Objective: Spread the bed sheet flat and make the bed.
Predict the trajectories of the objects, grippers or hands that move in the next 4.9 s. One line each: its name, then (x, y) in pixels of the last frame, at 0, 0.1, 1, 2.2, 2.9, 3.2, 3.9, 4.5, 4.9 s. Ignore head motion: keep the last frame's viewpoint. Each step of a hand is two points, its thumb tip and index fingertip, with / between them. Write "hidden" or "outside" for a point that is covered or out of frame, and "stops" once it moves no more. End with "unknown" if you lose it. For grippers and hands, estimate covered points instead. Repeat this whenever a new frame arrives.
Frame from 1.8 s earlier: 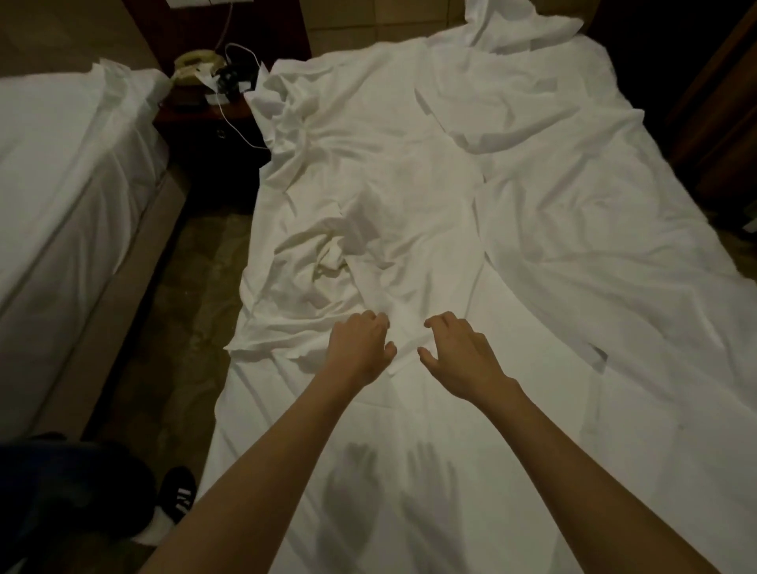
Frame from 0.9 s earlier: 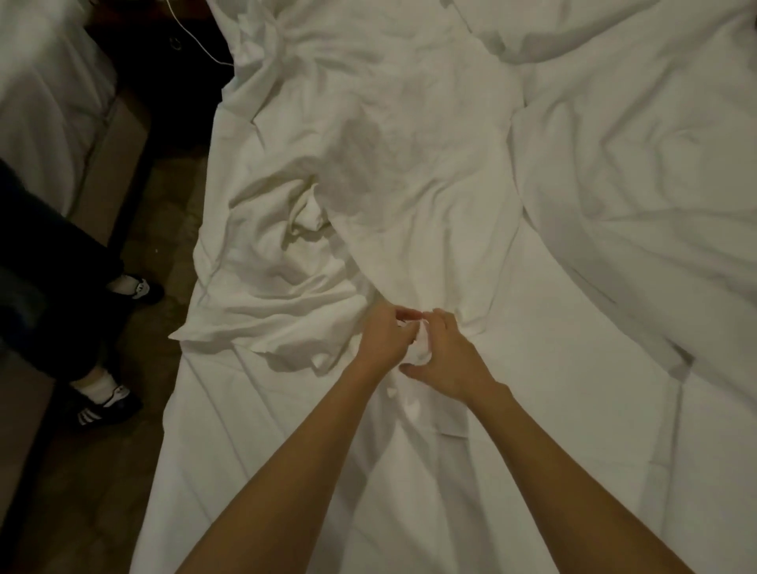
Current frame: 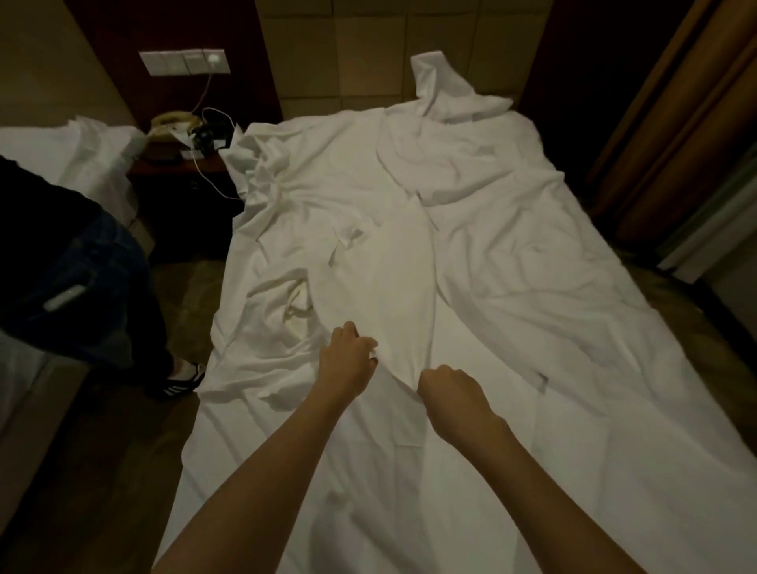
white pillowcase with a small label: (384, 290) (384, 311) (435, 369) (413, 324) (434, 345) (451, 355) (481, 337) (481, 371) (470, 395)
left hand: (375, 350)/(375, 337) (374, 357)/(373, 351) (425, 429)/(401, 413) (453, 422)/(455, 406) (482, 426)/(494, 410) (438, 378)/(435, 389) (540, 365)/(541, 366) (522, 390)/(526, 391) (440, 475)/(411, 472)
right hand: (439, 393)/(433, 400) (447, 414)/(443, 422) (487, 430)/(482, 434) (439, 383)/(434, 375) (475, 362)/(470, 365) (495, 353)/(514, 370) (520, 342)/(537, 336) (565, 355)/(562, 366) (537, 400)/(545, 400)

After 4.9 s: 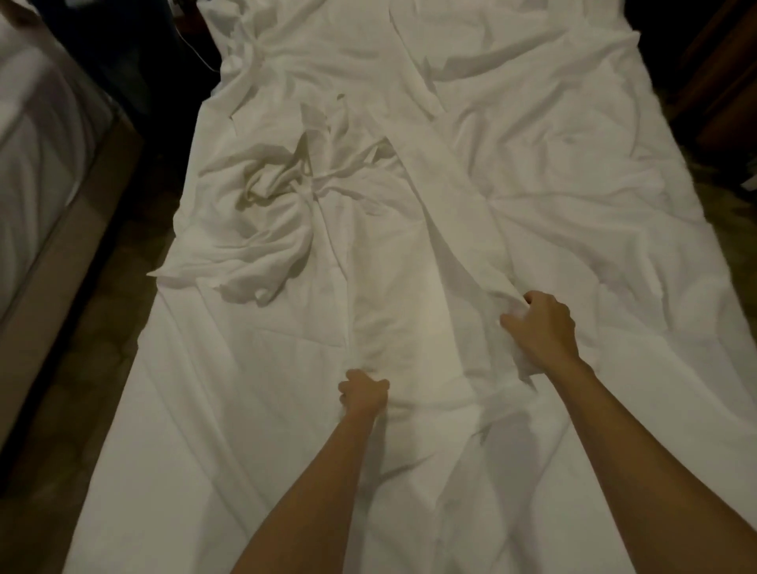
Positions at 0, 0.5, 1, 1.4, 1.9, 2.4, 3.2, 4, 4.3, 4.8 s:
white pillowcase with a small label: (423, 302) (420, 304) (381, 292) (350, 361) (302, 449) (311, 462) (327, 416) (348, 323) (356, 314) (444, 296)
left hand: (384, 384)/(357, 377) (372, 393)/(360, 394) (232, 307)/(241, 308) (137, 390)/(145, 372) (65, 516)/(97, 465) (144, 553)/(151, 511) (349, 365)/(341, 345) (412, 273)/(413, 275) unknown
right hand: (506, 315)/(517, 317) (505, 326)/(515, 311) (585, 275)/(592, 271) (590, 443)/(621, 409) outside outside (428, 379)/(439, 366) (396, 236)/(396, 230) (419, 225)/(424, 220) (566, 210)/(572, 170)

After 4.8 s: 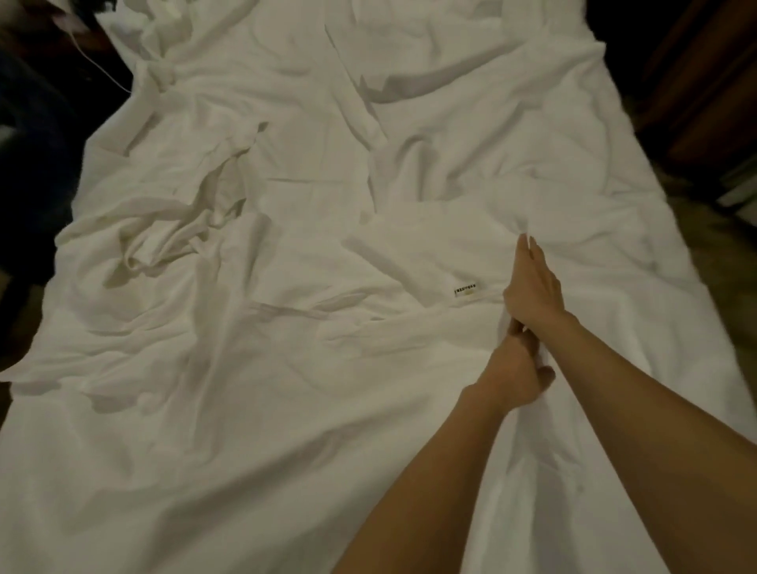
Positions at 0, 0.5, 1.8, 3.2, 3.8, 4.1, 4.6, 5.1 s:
white pillowcase with a small label: (373, 408) (353, 444) (272, 409) (276, 483) (297, 509) (298, 519) (287, 512) (286, 526)
left hand: (540, 364)/(528, 324) (440, 354)/(437, 326) (158, 370)/(166, 331) outside outside outside outside outside
right hand: (523, 284)/(528, 231) (448, 308)/(444, 261) (157, 290)/(185, 261) outside/(149, 545) outside outside outside outside

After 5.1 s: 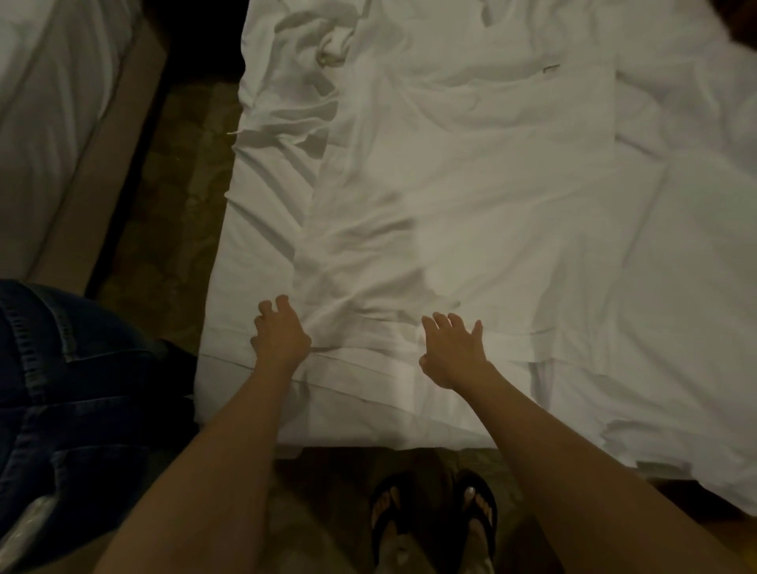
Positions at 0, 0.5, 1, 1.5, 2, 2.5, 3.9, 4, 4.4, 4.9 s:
white pillowcase with a small label: (455, 213) (455, 213) (464, 217) (472, 207) (475, 232) (480, 195) (478, 128) (481, 127) (476, 144) (475, 136)
left hand: (302, 336)/(283, 301) (370, 336)/(368, 308) (389, 348)/(386, 322) (371, 323)/(370, 319) (364, 343)/(361, 338) (378, 198)/(375, 206) (407, 9)/(401, 16) (413, 5)/(408, 14) (409, 61)/(401, 38) (372, 47)/(366, 55)
right hand: (425, 350)/(426, 313) (535, 356)/(545, 317) (569, 344)/(559, 320) (595, 357)/(575, 349) (634, 406)/(611, 383) (635, 246)/(617, 237) (575, 48)/(574, 35) (577, 49)/(577, 34) (552, 56)/(554, 30) (537, 71)/(539, 44)

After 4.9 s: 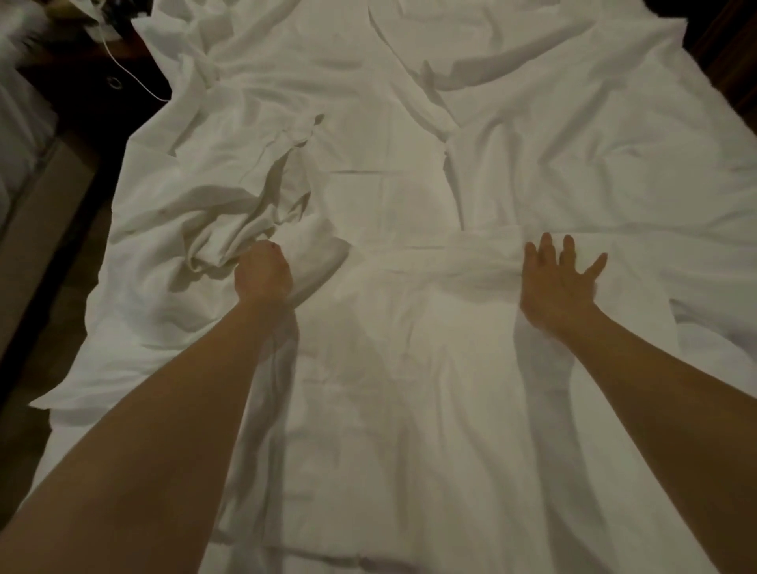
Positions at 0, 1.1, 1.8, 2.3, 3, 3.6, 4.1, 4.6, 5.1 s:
white pillowcase with a small label: (444, 385) (442, 378) (449, 398) (436, 412) (418, 431) outside outside outside outside
left hand: (273, 250)/(271, 253) (269, 291)/(232, 267) (236, 448)/(197, 420) (211, 515)/(187, 494) (149, 524)/(154, 501) outside outside outside outside
right hand: (536, 281)/(535, 237) (505, 310)/(503, 265) (524, 480)/(523, 420) outside/(651, 562) outside outside outside outside outside

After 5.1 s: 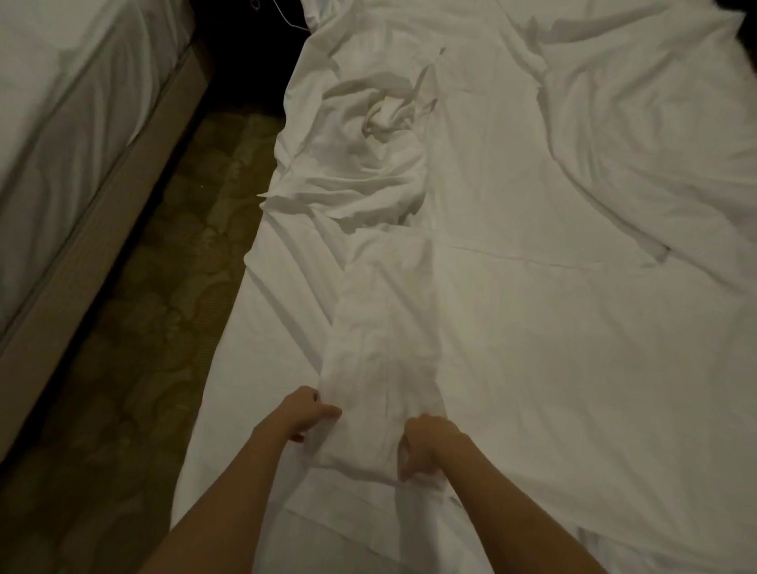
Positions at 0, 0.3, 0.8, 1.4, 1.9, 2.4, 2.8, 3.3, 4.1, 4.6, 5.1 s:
white pillowcase with a small label: (497, 379) (511, 380) (522, 381) (573, 376) (571, 386) (571, 385) (571, 386) (606, 389) (606, 392) (600, 398) (593, 395)
left hand: (339, 410)/(325, 407) (339, 419)/(324, 413) (414, 425)/(414, 411) (553, 455)/(536, 438) (574, 499)/(565, 470) (611, 507)/(593, 478) (577, 500)/(561, 492) (647, 489)/(642, 448) (672, 508)/(669, 480) (711, 522)/(724, 521) (713, 517)/(704, 516)
right hand: (403, 473)/(410, 443) (390, 444)/(414, 445) (364, 345)/(391, 325) (520, 311)/(512, 318) (570, 359)/(579, 326) (585, 379)/(594, 348) (562, 372)/(568, 363) (671, 374)/(673, 353) (665, 428)/(658, 434) (670, 350)/(682, 353) (659, 344)/(674, 312)

